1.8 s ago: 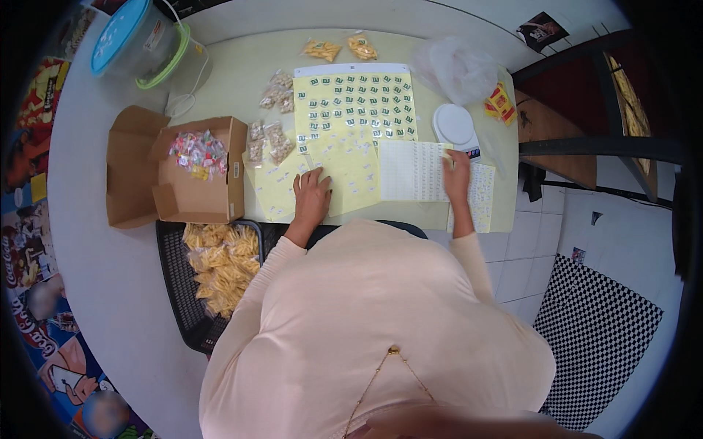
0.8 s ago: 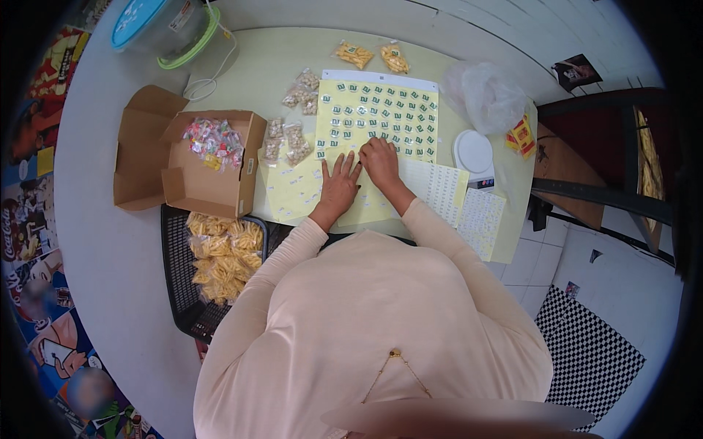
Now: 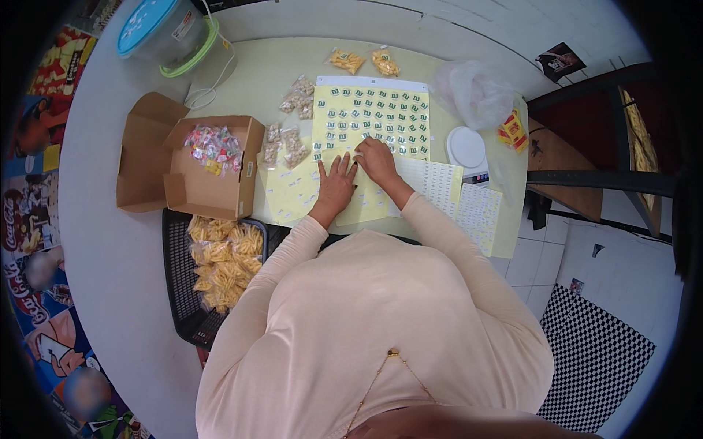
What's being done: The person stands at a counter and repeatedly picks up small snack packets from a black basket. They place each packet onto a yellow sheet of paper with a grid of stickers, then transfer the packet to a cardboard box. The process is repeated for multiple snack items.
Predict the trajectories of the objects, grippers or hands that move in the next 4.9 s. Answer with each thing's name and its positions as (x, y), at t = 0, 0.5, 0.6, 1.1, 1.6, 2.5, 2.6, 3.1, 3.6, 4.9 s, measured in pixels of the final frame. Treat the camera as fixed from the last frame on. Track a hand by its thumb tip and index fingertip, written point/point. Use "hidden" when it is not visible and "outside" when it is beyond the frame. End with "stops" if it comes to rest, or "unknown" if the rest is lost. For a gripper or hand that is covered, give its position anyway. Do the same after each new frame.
small clear packet of pale nuts: (295, 153) (295, 153) (295, 153) (295, 153) (295, 153) (294, 148) (295, 148) (345, 167) (355, 179) (371, 181)
tiny white label sticker: (356, 155) (358, 151) (361, 146) (374, 143) (349, 163) (374, 161) (379, 163) (364, 162) (366, 166) (377, 169)
right hand: (359, 155)/(360, 153) (361, 150)/(363, 148) (363, 147)/(366, 146) (367, 145)/(370, 143) (350, 165)/(351, 161) (374, 161)/(376, 160) (377, 164)/(379, 162) (365, 163)/(368, 161) (368, 165)/(371, 161) (380, 171)/(387, 155)

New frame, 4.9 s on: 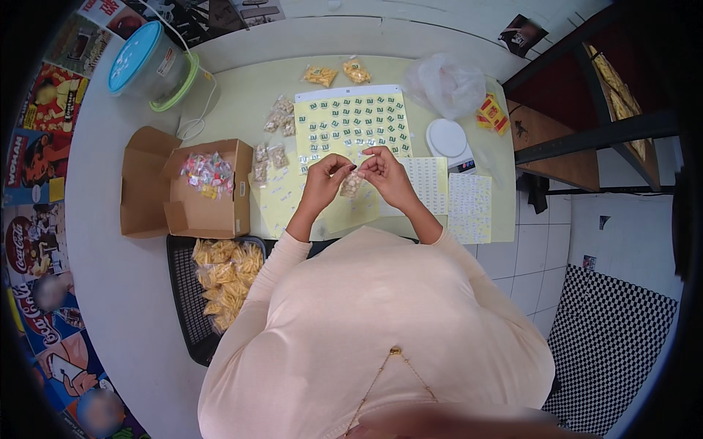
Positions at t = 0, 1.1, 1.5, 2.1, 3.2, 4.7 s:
small clear packet of pale nuts: (353, 182) (378, 183) (377, 184) (390, 190) (372, 191) (371, 167)
left hand: (351, 169)/(350, 168) (373, 172)/(372, 172) (375, 175)/(377, 171) (387, 182)/(390, 178) (371, 182)/(372, 180) (364, 158)/(366, 153)
right hand: (362, 172)/(366, 156) (385, 175)/(392, 164) (389, 174)/(395, 158) (402, 183)/(409, 167) (390, 179)/(397, 162) (386, 158)/(394, 136)

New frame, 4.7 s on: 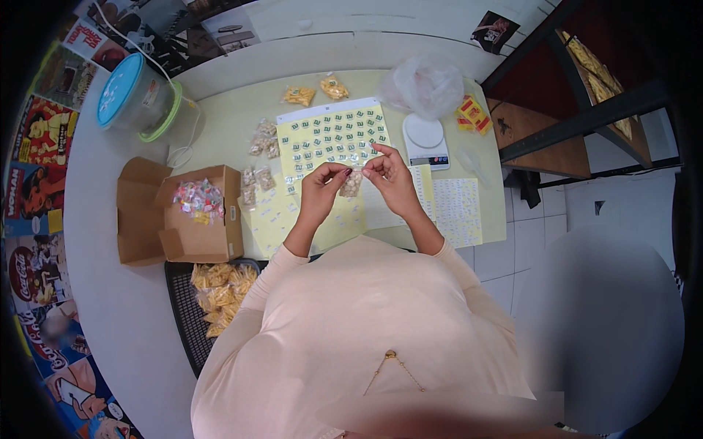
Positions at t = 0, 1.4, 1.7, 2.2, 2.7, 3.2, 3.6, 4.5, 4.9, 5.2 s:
small clear packet of pale nuts: (351, 183) (345, 204) (347, 210) (344, 207) (341, 188) (351, 193) (350, 196) (352, 202) (359, 211) (364, 217)
left hand: (345, 174)/(347, 169) (343, 195)/(342, 191) (346, 199)/(344, 196) (339, 198)/(341, 194) (336, 182)/(340, 179) (346, 186)/(348, 185) (348, 190)/(349, 189) (350, 192)/(352, 190) (358, 200)/(359, 200) (362, 204)/(364, 204)
right hand: (366, 172)/(373, 150) (359, 193)/(357, 180) (358, 195)/(358, 183) (352, 194)/(353, 182) (357, 181)/(360, 178) (359, 183)/(364, 181) (359, 185)/(364, 183) (360, 193)/(361, 191) (370, 201)/(370, 200) (376, 206)/(374, 205)

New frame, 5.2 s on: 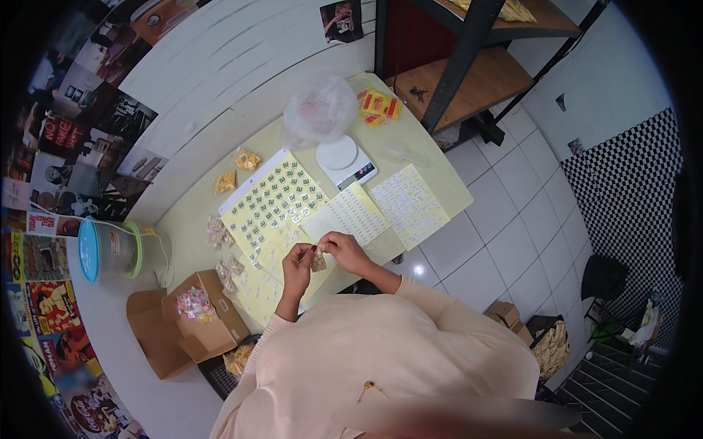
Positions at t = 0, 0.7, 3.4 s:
small clear packet of pale nuts: (319, 261) (309, 251) (192, 254)

